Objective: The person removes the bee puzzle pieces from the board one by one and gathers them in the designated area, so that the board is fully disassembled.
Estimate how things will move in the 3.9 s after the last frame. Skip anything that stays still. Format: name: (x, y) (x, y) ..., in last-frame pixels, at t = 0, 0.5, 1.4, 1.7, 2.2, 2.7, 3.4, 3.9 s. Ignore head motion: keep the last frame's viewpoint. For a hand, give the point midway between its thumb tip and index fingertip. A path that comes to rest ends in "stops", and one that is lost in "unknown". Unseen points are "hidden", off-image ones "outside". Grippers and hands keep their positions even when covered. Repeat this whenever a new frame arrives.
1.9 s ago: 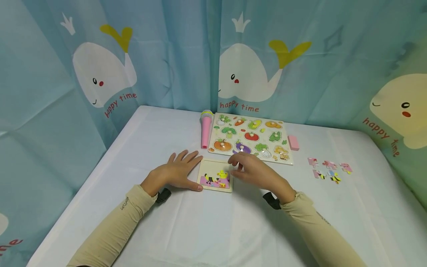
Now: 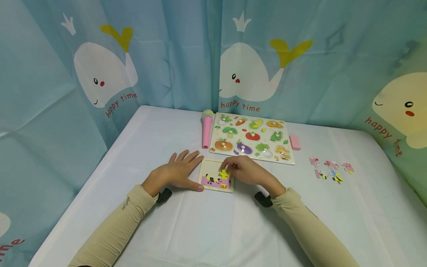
yellow bee-face puzzle piece: (225, 174) (225, 174) (231, 171) (238, 169) (251, 168) (264, 167) (283, 165) (297, 163)
right hand: (234, 171) (233, 169) (242, 167) (248, 165) (260, 165) (274, 163) (293, 161) (307, 159)

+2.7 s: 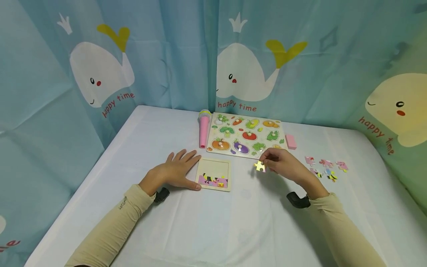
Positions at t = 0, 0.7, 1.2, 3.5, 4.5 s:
yellow bee-face puzzle piece: (260, 166) (279, 163) (292, 161) (343, 175) (345, 177)
right hand: (270, 162) (289, 159) (303, 158) (356, 171) (358, 166)

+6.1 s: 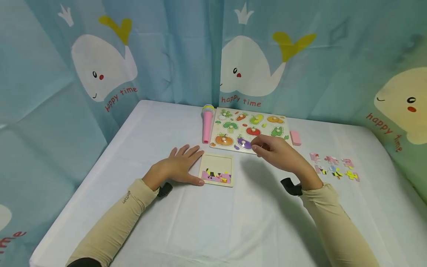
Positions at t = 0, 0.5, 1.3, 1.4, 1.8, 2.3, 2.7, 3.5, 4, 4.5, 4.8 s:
right hand: (259, 149) (237, 156) (218, 168) (218, 168) (217, 169) (215, 169) (214, 171) (214, 168) (216, 168) (216, 166) (219, 163)

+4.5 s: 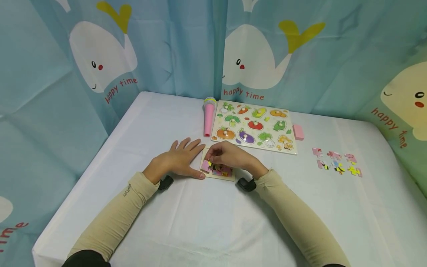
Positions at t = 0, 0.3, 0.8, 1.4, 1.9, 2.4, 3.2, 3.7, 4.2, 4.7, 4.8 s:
pink corner puzzle piece with bee stripes: (206, 166) (209, 165) (217, 164) (232, 158) (248, 155) (266, 151) (291, 152) (307, 153) (317, 157) (320, 160) (321, 161)
right hand: (217, 161) (220, 158) (228, 157) (241, 150) (256, 147) (275, 143) (300, 145) (315, 145) (325, 150) (330, 154) (331, 155)

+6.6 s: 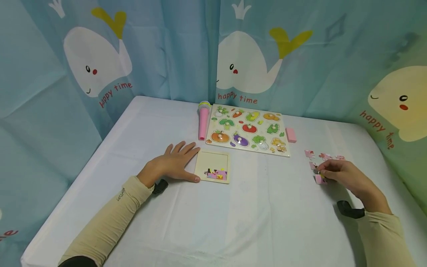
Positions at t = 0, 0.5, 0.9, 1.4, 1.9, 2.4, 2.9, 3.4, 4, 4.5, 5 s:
right hand: (327, 171) (327, 172) (326, 168) (308, 159) (282, 158) (261, 159) (242, 161) (224, 163) (219, 169) stops

